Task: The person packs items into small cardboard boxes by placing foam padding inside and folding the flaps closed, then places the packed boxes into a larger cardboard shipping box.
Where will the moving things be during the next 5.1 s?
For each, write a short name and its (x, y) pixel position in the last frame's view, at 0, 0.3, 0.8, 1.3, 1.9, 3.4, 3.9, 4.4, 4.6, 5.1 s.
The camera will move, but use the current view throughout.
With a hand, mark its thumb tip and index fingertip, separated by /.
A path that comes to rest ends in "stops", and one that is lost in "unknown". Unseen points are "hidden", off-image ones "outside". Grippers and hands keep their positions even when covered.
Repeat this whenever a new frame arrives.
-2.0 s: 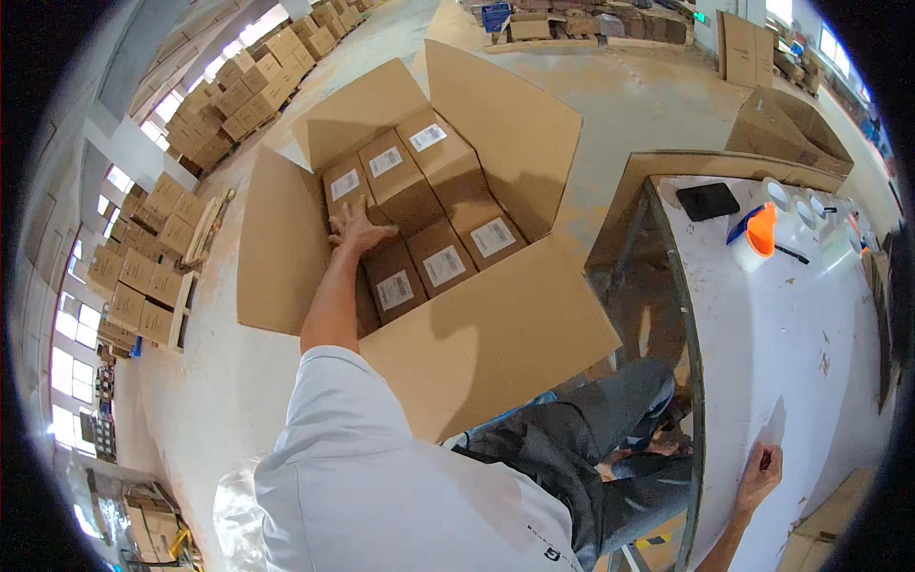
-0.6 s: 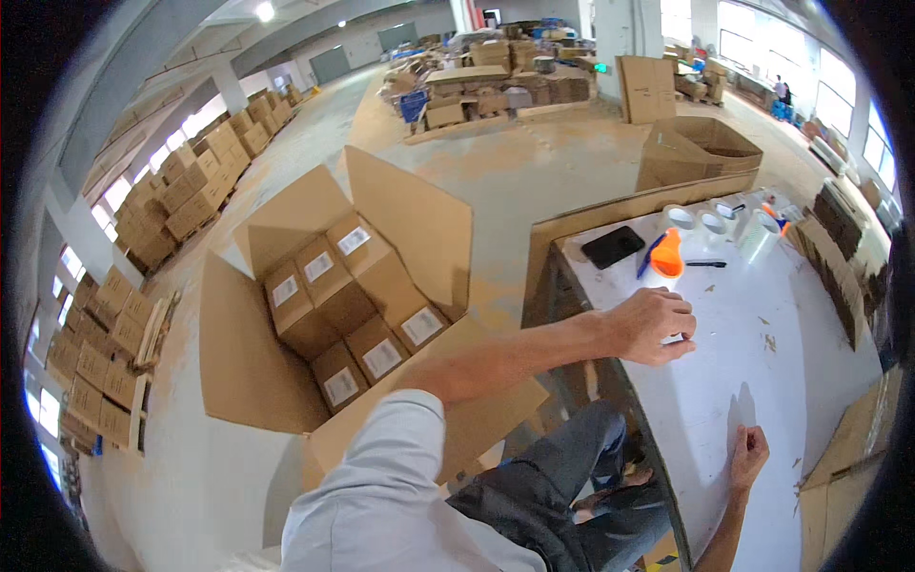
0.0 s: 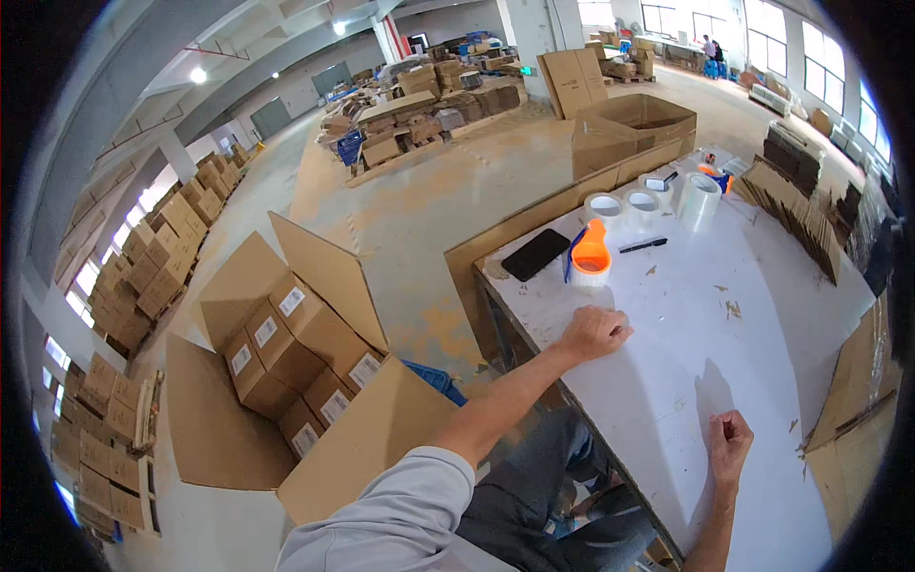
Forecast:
right hand: (717, 414)/(717, 430) (711, 421)/(714, 435) (710, 422)/(713, 437) (708, 423)/(713, 435) (708, 424)/(713, 436) (706, 426)/(711, 438) stops

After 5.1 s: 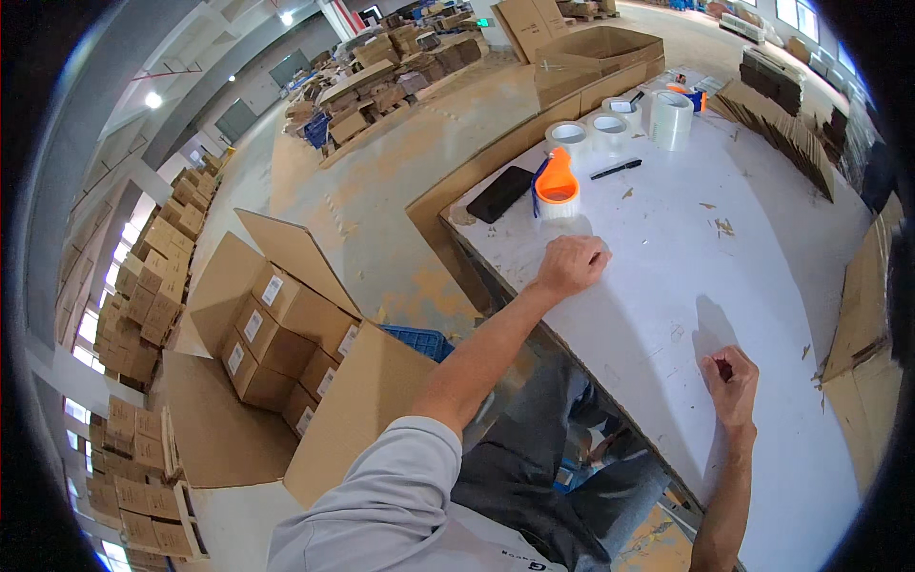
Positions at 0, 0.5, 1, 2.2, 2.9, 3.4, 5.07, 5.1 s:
left hand: (610, 253)/(598, 256) (603, 252)/(588, 257) (603, 254)/(591, 256) (588, 244)/(571, 247) (591, 255)/(572, 257) (592, 252)/(576, 253) (584, 254)/(565, 258) (583, 253)/(564, 257)
right hand: (710, 362)/(718, 368) (705, 361)/(712, 364) (705, 362)/(713, 366) (694, 354)/(700, 357) (697, 353)/(706, 358) (704, 401)/(710, 404) unknown

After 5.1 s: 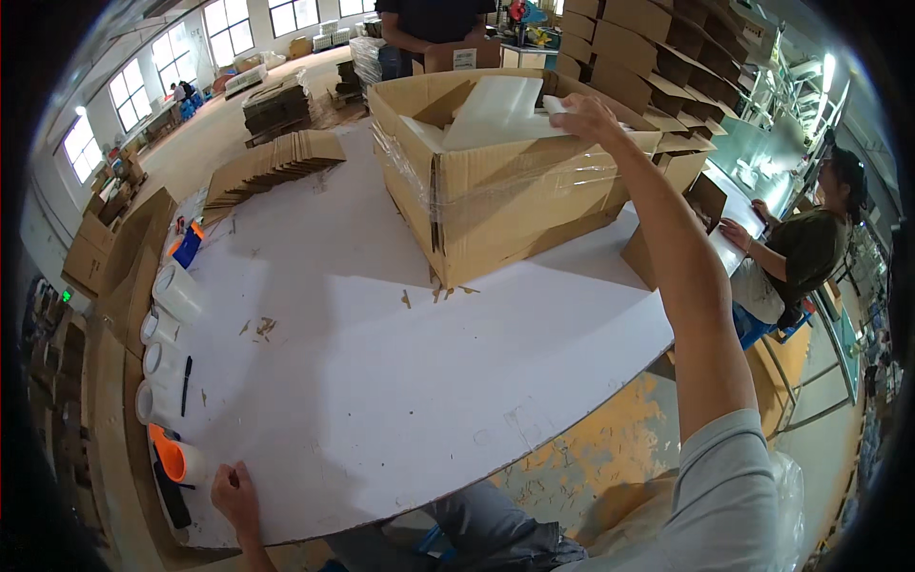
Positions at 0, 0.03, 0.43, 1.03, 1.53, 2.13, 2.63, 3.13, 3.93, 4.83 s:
white foam sheet: (552, 106) (551, 106) (547, 101) (488, 37) (379, 397) (331, 421) (412, 527) (378, 360) (339, 427) (373, 417)
small cardboard box with barcode label: (650, 250) (650, 250) (650, 250) (650, 250) (650, 250) (665, 228) (496, 397) (312, 522) (326, 472) (347, 442)
left hand: (238, 465)/(236, 481) (237, 466)/(235, 482) (237, 464)/(235, 480) (240, 457)/(229, 450) (343, 465)/(327, 439) (316, 486)/(306, 470) (332, 553)/(316, 525) outside/(186, 539) (323, 514)/(232, 416) (322, 455)/(247, 409)
right hand: (548, 122)/(564, 101) (547, 122)/(563, 103) (562, 106)/(563, 103) (631, 101)/(630, 82) (567, 309)/(567, 274) (660, 229)/(661, 220) (564, 361)/(508, 341) (492, 503)/(442, 463) (412, 441)/(370, 410) (464, 274)/(459, 248)

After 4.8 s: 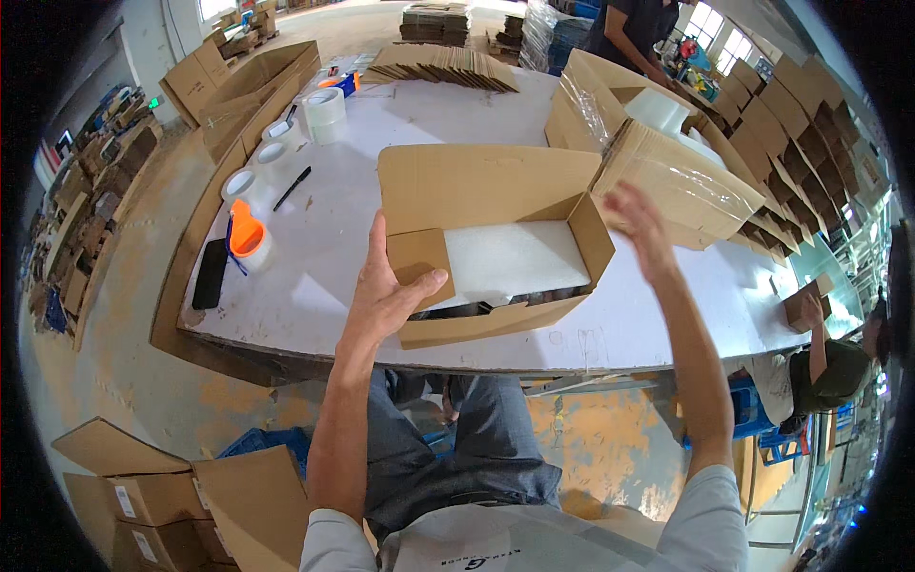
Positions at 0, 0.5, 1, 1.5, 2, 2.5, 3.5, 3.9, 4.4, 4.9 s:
white foam sheet: (508, 262) (463, 263) hidden hidden hidden hidden hidden hidden hidden hidden
small cardboard box with barcode label: (493, 260) (464, 277) (453, 278) (458, 282) (459, 283) (458, 282) (463, 282) (476, 271) stops
left hand: (445, 272)/(390, 209) (402, 261)/(379, 221) (384, 313)/(360, 287) (484, 357)/(475, 336) (408, 320)/(357, 275) (402, 306)/(360, 262) (440, 311)/(438, 239) (456, 313)/(480, 232) (466, 313)/(488, 233) (467, 313)/(488, 233)
right hand: (618, 201)/(613, 189) (530, 258)/(546, 211) (528, 320)/(508, 246) (527, 331)/(487, 244) (526, 317)/(484, 242) (516, 315)/(488, 249) (490, 315)/(488, 296) (567, 374)/(562, 352) (510, 317)/(513, 308) (505, 306)/(514, 299)

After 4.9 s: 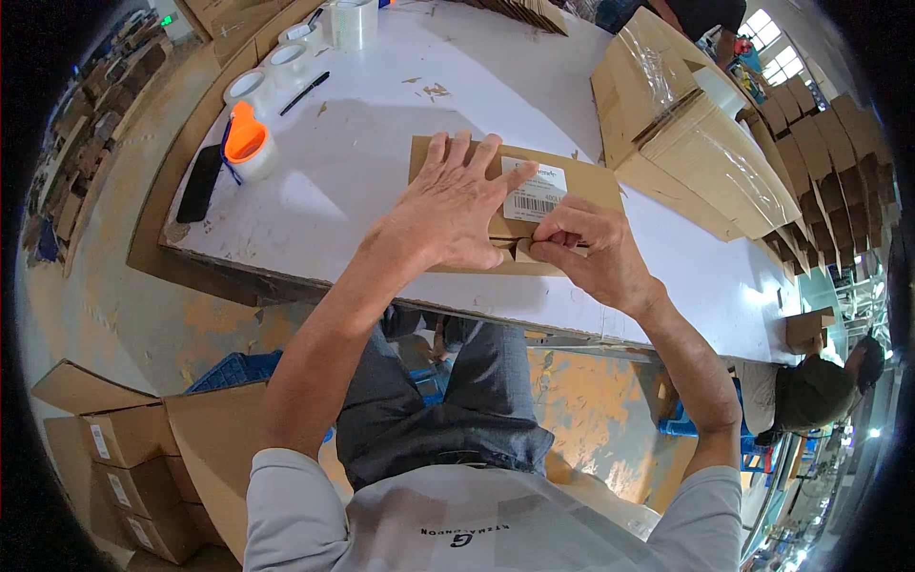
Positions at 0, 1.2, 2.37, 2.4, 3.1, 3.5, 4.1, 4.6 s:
small cardboard box with barcode label: (515, 204) (509, 209) (116, 490) (116, 487) (105, 469) (112, 473) (125, 479) (140, 472)
left hand: (488, 253)/(528, 167) (486, 267)/(515, 184) (122, 516)/(116, 519) (122, 512)/(117, 517) (104, 484)/(110, 481) (113, 489)/(113, 472) (120, 512)/(115, 483) (126, 514)/(125, 480)
right hand: (537, 253)/(549, 246) (517, 358)/(527, 355) (458, 213)/(475, 217) (458, 213)/(475, 217) (468, 208)/(486, 215) stops

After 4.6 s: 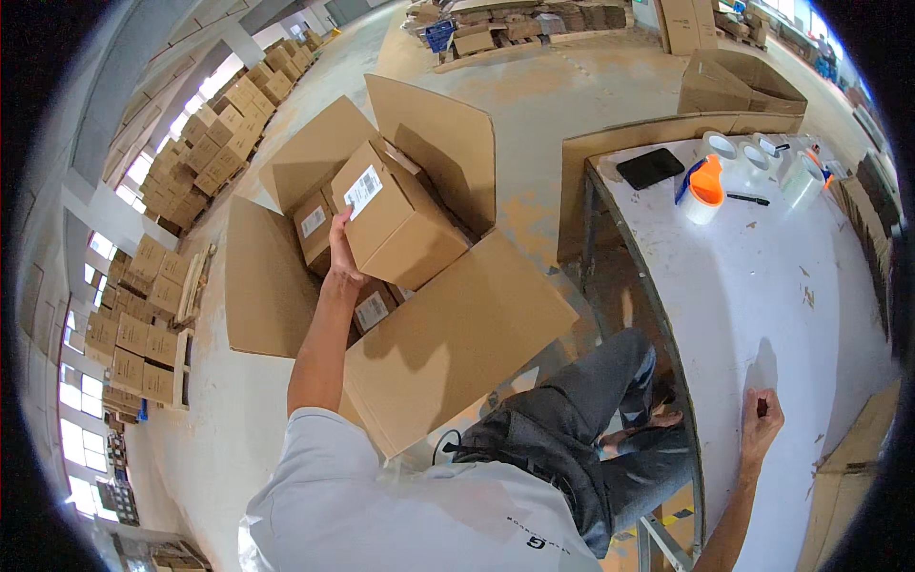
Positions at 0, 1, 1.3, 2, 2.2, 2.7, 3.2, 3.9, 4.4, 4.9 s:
small cardboard box with barcode label: (396, 217) (434, 222) (450, 220) stops
white foam sheet: hidden hidden hidden hidden hidden hidden hidden hidden (848, 379) (778, 396)
left hand: (346, 209)/(375, 203) (416, 212)/(419, 224) (375, 150)/(371, 142) (754, 385)/(748, 378) (759, 381)/(750, 375) (762, 375)/(752, 372) (755, 370)/(746, 371) (756, 370)/(748, 370) (770, 346)/(770, 333) (752, 344)/(765, 315)
right hand: (756, 389)/(756, 407) (750, 389)/(750, 402) (745, 389)/(745, 394) (768, 475)/(766, 479) (781, 514)/(779, 518) unknown

